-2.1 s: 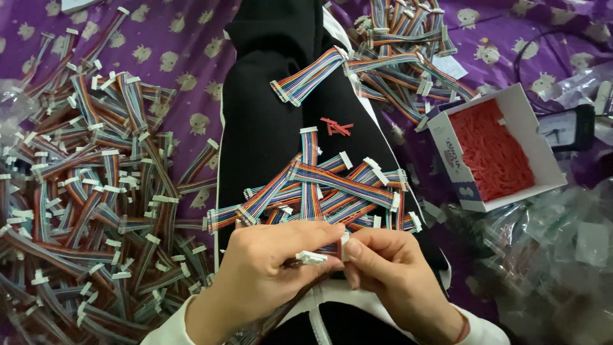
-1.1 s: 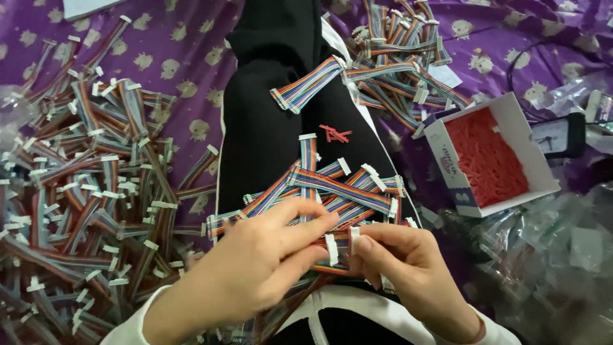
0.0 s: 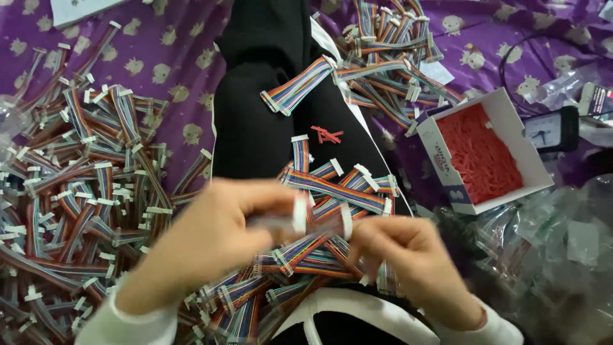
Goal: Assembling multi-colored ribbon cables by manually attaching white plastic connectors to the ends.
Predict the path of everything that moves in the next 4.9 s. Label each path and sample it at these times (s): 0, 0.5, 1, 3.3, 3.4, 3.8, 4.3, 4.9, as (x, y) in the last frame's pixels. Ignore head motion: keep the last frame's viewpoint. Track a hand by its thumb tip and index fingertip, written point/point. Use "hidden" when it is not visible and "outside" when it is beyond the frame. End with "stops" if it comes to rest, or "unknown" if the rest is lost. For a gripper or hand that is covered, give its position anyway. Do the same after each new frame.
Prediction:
rainbow ribbon cable with white connectors: (263, 220) (240, 96) (263, 129) hidden hidden (304, 279) (310, 279) (311, 282)
rainbow ribbon cable with white connectors: (306, 226) (244, 89) (257, 91) stops
rainbow ribbon cable with white connectors: (337, 191) (339, 195) (342, 198) hidden hidden (334, 263) (331, 258) (330, 258)
left hand: (281, 239)/(309, 218) (287, 87)/(299, 84) (313, 133)/(314, 133) (339, 261)/(351, 255) (331, 279)/(363, 270) (331, 276)/(352, 236) (313, 265)/(346, 231) (330, 268)/(342, 227)
right hand: (364, 236)/(348, 247) (381, 217)/(389, 199) (385, 212)/(384, 205) unknown

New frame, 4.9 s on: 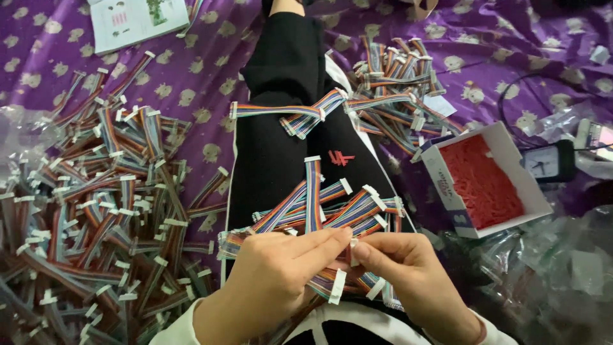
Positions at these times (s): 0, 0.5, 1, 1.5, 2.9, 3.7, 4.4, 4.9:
rainbow ribbon cable with white connectors: (316, 280) (312, 264) (311, 270) (315, 273) (308, 271) (302, 261) (297, 260) (304, 278)
rainbow ribbon cable with white connectors: (333, 257) (323, 251) (327, 253) (329, 255) (328, 255) (314, 257) (310, 254) (317, 269)
small red plastic strip: hidden (348, 248) (346, 251) (345, 254) (344, 253) (337, 260) (340, 260) (338, 272)
left hand: (333, 268)/(344, 233) (356, 296)/(348, 220) (324, 272)/(343, 235) (335, 274)/(343, 238) (347, 270)/(340, 241) (328, 267)/(338, 249) (338, 293)/(338, 244) (311, 291)/(337, 258)
right hand: (359, 252)/(341, 258) (358, 247)/(341, 257) (355, 250)/(342, 267) (355, 253)/(340, 269) (352, 256)/(336, 268) (346, 262)/(332, 267) (353, 257)/(337, 274) (349, 267)/(339, 286)

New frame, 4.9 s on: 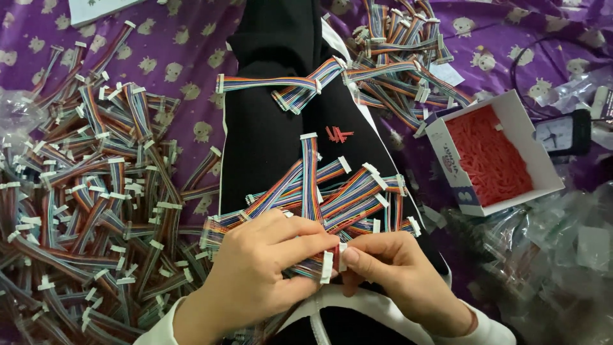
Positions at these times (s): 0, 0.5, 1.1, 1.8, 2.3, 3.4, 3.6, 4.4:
rainbow ribbon cable with white connectors: (299, 265) (309, 273) (311, 270) (292, 256) (291, 252) (253, 177) (241, 179) (283, 121)
rainbow ribbon cable with white connectors: (313, 256) (324, 258) (327, 253) (306, 251) (304, 252) (322, 94) stops
rainbow ribbon cable with white connectors: (310, 179) (310, 179) (310, 179) (310, 179) (310, 179) (306, 195) (309, 169) (317, 222)
left hand: (307, 279)/(334, 244) (309, 269)/(338, 242) (316, 268)/(339, 235) (319, 262)/(336, 231) (325, 266)/(334, 241) (312, 184)/(296, 174) (307, 183)/(292, 172) (331, 137)/(338, 134)
right hand: (348, 253)/(337, 272) (349, 253)/(342, 272) (348, 249)/(336, 265) (345, 251)/(329, 255) (341, 253)/(328, 272) (410, 201)/(388, 198) (402, 203)/(389, 182) (379, 226)/(366, 219)

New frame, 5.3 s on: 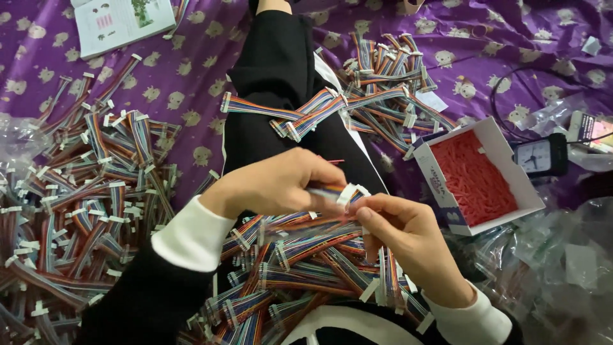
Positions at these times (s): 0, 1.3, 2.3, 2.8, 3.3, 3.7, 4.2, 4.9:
rainbow ribbon cable with white connectors: (321, 192) (304, 231) (304, 239) (306, 241) (310, 247) (311, 249) (312, 243) (309, 257)
rainbow ribbon cable with white connectors: (308, 222) (314, 218) (321, 225) (323, 224) (324, 234) (324, 235) (326, 229) (323, 239)
small red plastic strip: hidden (339, 219) (341, 223) (341, 224) (340, 227) (340, 229) (341, 223) (337, 233)
left hand: (338, 214)/(328, 209) (331, 235)/(341, 202) (296, 245)/(343, 207) (324, 248)/(340, 209) (300, 249)/(339, 212) (297, 251)/(342, 214) (311, 246)/(342, 207) (317, 239)/(331, 207)
right hand: (362, 213)/(350, 216) (352, 219)/(341, 221) (351, 220)/(342, 235) (357, 217)/(356, 238) (350, 229)/(341, 240) (348, 230)/(337, 240) (352, 225)/(343, 239) (348, 236)/(339, 238)

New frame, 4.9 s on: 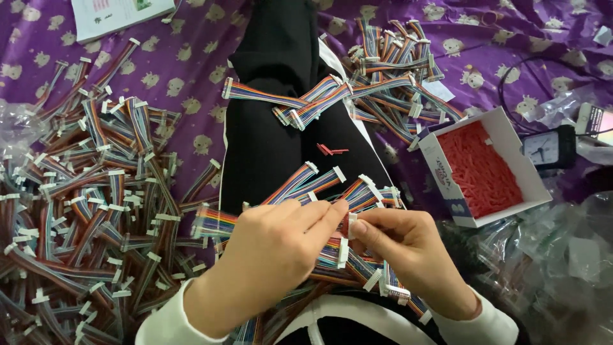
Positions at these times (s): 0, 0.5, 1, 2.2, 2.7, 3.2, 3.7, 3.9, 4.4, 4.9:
rainbow ribbon cable with white connectors: (316, 251) (324, 253) (296, 236) (299, 241) (301, 246) (302, 245) (305, 244) (307, 254) (309, 255) (291, 237)
rainbow ribbon cable with white connectors: (330, 233) (336, 234) (309, 222) (312, 231) (313, 236) (314, 235) (318, 229) (323, 238) (322, 239) (304, 225)
left hand: (324, 233)/(340, 200) (333, 234)/(347, 200) (343, 278)/(335, 201) (315, 248)/(336, 216) (317, 251)/(334, 219) (320, 250)/(338, 220) (312, 248)/(338, 208) (316, 257)/(340, 221) (317, 253)/(339, 221) (337, 281)/(331, 196)
right hand: (356, 229)/(345, 231) (358, 225)/(345, 237) (365, 215)/(351, 231) (350, 223)/(341, 241) (349, 230)/(341, 249) (348, 233)/(336, 245) (353, 227)/(343, 246) (351, 235)/(347, 255) (350, 230)/(348, 250) (356, 220)/(343, 234)

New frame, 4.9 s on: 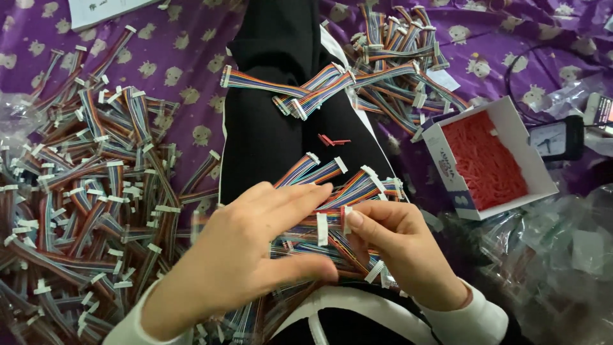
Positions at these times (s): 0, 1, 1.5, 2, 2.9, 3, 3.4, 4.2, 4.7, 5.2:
rainbow ribbon cable with white connectors: (287, 235) (293, 238) (294, 238) (282, 223) (251, 190) (247, 191) (269, 196) (342, 176) (321, 243) (311, 224)
rainbow ribbon cable with white connectors: (302, 221) (303, 232) (306, 233) (296, 221) (248, 88) stops
rainbow ribbon cable with white connectors: (288, 177) (288, 177) (288, 177) (288, 177) (294, 187) (297, 183) (309, 252) (323, 246) (314, 276) (323, 251)
small red plastic strip: (343, 218) (335, 241) hidden hidden hidden hidden hidden hidden hidden hidden
small red plastic strip: hidden hidden hidden hidden hidden hidden hidden hidden (359, 224) (347, 213)
left hand: (334, 280)/(328, 193) (323, 244)/(334, 229) (323, 248)/(336, 231) (313, 231)/(322, 221) (286, 195)/(281, 186) (286, 193)/(283, 177) (297, 198)/(311, 188) (358, 184)/(359, 172) (327, 243)/(357, 215) (339, 239)/(347, 201)
right hand: (355, 217)/(341, 231) (346, 240)/(334, 252) (344, 237)/(333, 253) (346, 227)/(334, 243) (376, 199)/(359, 195) (377, 197)/(363, 180) (365, 229)/(348, 225) (377, 197)/(356, 201) (370, 211)/(354, 214) (368, 219)/(347, 210)

